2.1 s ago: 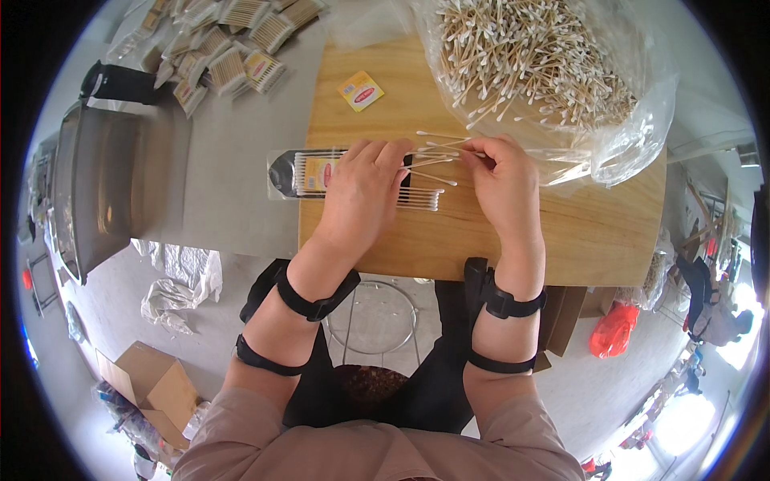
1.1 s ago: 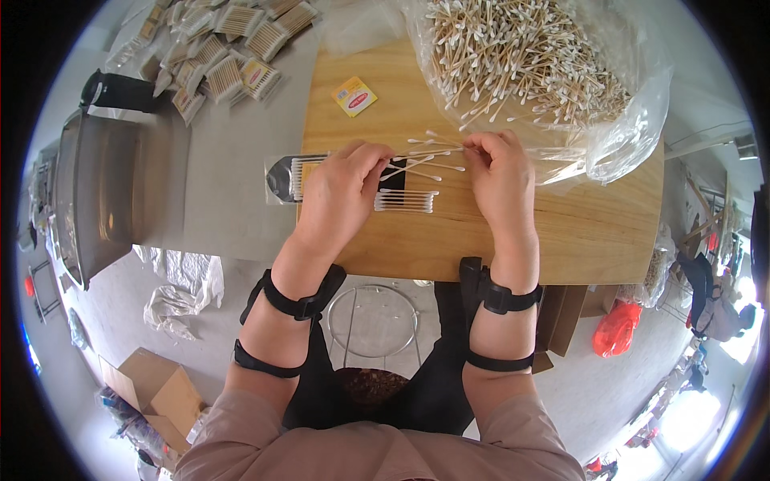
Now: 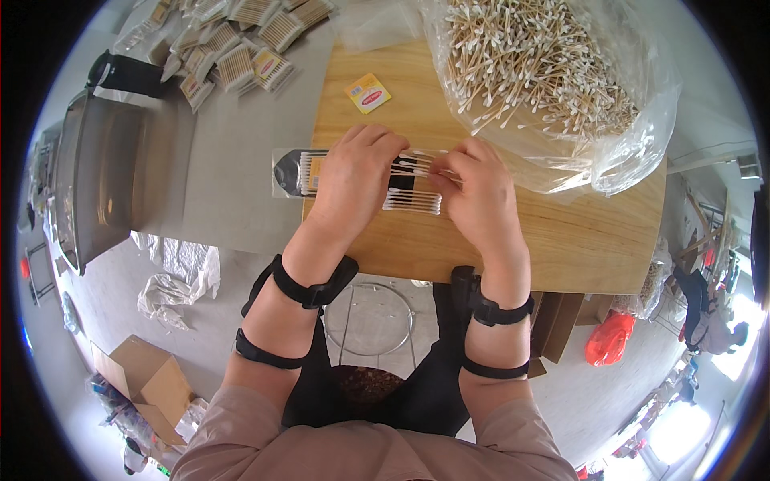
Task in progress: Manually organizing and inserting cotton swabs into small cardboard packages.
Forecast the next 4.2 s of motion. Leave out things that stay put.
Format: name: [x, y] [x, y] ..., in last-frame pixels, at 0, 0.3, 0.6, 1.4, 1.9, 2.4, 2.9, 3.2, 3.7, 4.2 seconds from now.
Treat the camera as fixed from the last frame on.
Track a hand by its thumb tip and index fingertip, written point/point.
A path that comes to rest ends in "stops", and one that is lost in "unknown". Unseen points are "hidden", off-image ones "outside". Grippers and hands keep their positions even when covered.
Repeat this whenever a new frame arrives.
left hand: [390, 154]/[400, 145] [386, 153]/[403, 144] [386, 161]/[407, 152] [358, 139]/[399, 117] [358, 141]/[400, 120] [352, 140]/[397, 118] [380, 146]/[431, 132] [365, 146]/[423, 128] [352, 136]/[397, 114] [357, 138]/[400, 116]
right hand: [441, 175]/[442, 170] [481, 161]/[484, 154] [467, 164]/[468, 160] [469, 154]/[441, 139] [485, 158]/[443, 137] [487, 159]/[443, 137] [483, 153]/[479, 130] [487, 157]/[487, 145] [476, 161]/[471, 152] [444, 170]/[432, 159]

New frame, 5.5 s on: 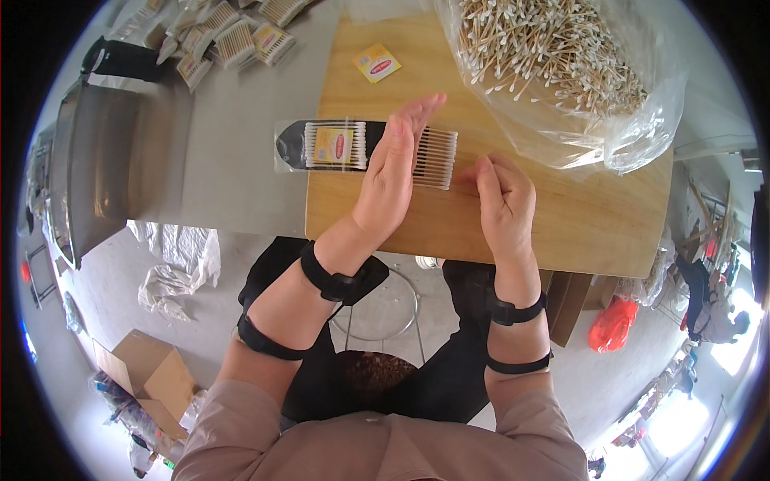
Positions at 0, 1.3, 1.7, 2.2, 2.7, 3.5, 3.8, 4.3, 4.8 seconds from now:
clear swab packet with yellow label: [333, 144] [333, 144] [333, 144] [333, 144] [333, 144] [333, 144] [333, 144] [333, 144] [304, 145]
row of cotton swabs: [433, 159] [434, 161] [433, 161] [433, 160] [433, 160] [428, 163] [436, 159] [426, 151] [413, 151]
left hand: [394, 121]/[437, 97] [394, 117]/[437, 96] [395, 117]/[437, 97] [397, 116]/[436, 97] [399, 116]/[436, 98] [379, 112]/[425, 93] [447, 174]/[433, 116] [423, 164]/[407, 103] [379, 145]/[371, 97]
right hand: [480, 158]/[462, 179] [470, 163]/[460, 173] [470, 159]/[460, 170] [473, 151]/[461, 161] [474, 144]/[459, 153] [468, 156]/[474, 135] [436, 185]/[455, 135] [437, 178]/[448, 133] [434, 170]/[442, 124]

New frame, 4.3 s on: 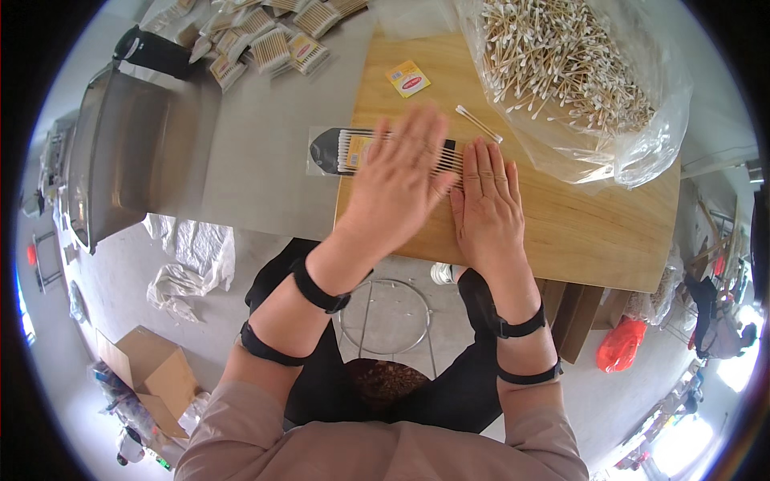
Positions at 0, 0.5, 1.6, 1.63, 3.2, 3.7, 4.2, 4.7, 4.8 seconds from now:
clear swab packet with yellow label: [356, 150] [338, 150] [376, 155] [375, 155] [363, 153] stops
row of cotton swabs: [451, 162] [440, 162] [434, 160] [433, 160] [405, 156] [394, 156] [383, 153] hidden hidden
left hand: [447, 175]/[434, 117] [405, 157]/[400, 110] [379, 143]/[366, 98] [375, 143]/[363, 100] [318, 120]/[344, 91] [282, 118]/[331, 90] [279, 119]/[332, 90] [295, 115]/[335, 90] [339, 129]/[341, 91]
right hand: [458, 191]/[470, 148] [456, 182]/[465, 139] [444, 180]/[454, 136] [444, 181]/[454, 136] [432, 146]/[437, 108] [419, 141]/[415, 107] [397, 137]/[398, 105] [412, 134]/[417, 102] [417, 144]/[425, 116]

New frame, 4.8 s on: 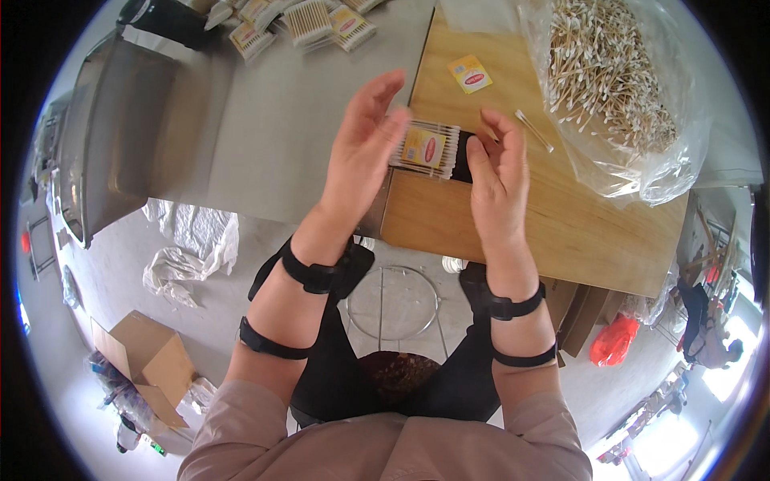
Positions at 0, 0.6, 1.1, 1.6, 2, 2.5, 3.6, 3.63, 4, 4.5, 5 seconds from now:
left hand: [403, 120]/[402, 78] [428, 174]/[441, 102] [428, 173]/[440, 103] [429, 174]/[441, 114] [429, 176]/[438, 113] [427, 177]/[437, 108] [383, 114]/[385, 90] [380, 114]/[381, 93] [391, 146]/[381, 115] [393, 166]/[395, 122] [403, 157]/[408, 120]
right hand: [476, 144]/[485, 117] [458, 179]/[463, 179] [459, 179]/[463, 177] [456, 182]/[461, 172] [457, 180]/[456, 171] [454, 180]/[457, 174] [454, 178]/[464, 173] stops

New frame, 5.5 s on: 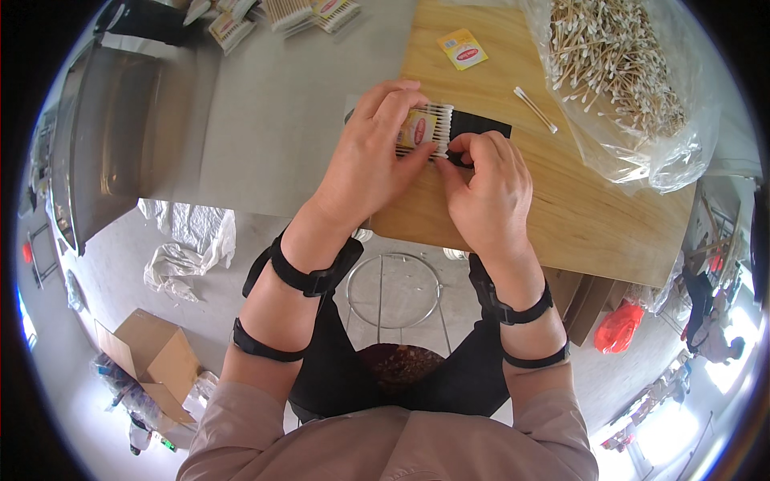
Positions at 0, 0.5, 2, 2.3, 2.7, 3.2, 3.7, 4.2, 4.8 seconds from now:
left hand: [423, 144]/[423, 102] [410, 119]/[416, 95] unknown
right hand: [446, 163]/[458, 155] [445, 162]/[459, 154] [448, 159]/[459, 155] [448, 160]/[460, 156] [447, 159]/[457, 153] [448, 160]/[458, 157] [452, 151]/[462, 152] [451, 159]/[468, 142] [412, 173]/[466, 106]

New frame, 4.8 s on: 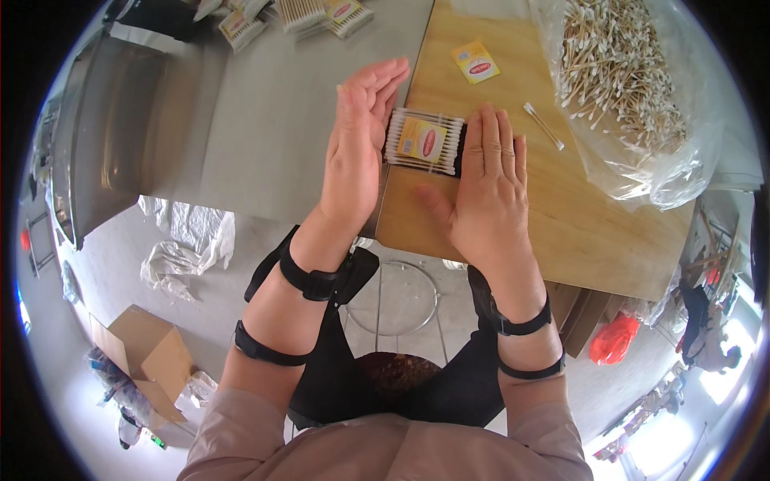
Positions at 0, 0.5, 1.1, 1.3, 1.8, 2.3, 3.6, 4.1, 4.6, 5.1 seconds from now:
clear swab packet with yellow label: [422, 141] [420, 140] [425, 137] [439, 134] [444, 137] [470, 144] stops
flat black guide plate: [445, 144] [442, 144] [450, 144] [448, 146] [462, 149] [437, 148] stops
pair of cotton swabs: [544, 126] [544, 126] [544, 126] [544, 126] [544, 126] [514, 136] [530, 178] stops
single cotton swab: hidden hidden hidden hidden hidden hidden [525, 146] [524, 153] [524, 163] [533, 156]
left hand: [339, 86]/[399, 61] [330, 81]/[396, 55] [393, 96]/[406, 51] [454, 141]/[441, 79] [438, 145]/[435, 87] [490, 147]/[505, 120] [509, 151]/[516, 138] [504, 152]/[518, 137] [502, 155]/[503, 151] [506, 145]/[506, 140]
right hand: [418, 184]/[475, 119] [416, 183]/[471, 118] [425, 185]/[485, 127] [432, 187]/[487, 132] [497, 170]/[518, 133] [526, 149]/[529, 144] [539, 167]/[539, 154] [539, 163]/[545, 158] [542, 175]/[548, 169] [554, 172]/[555, 166]

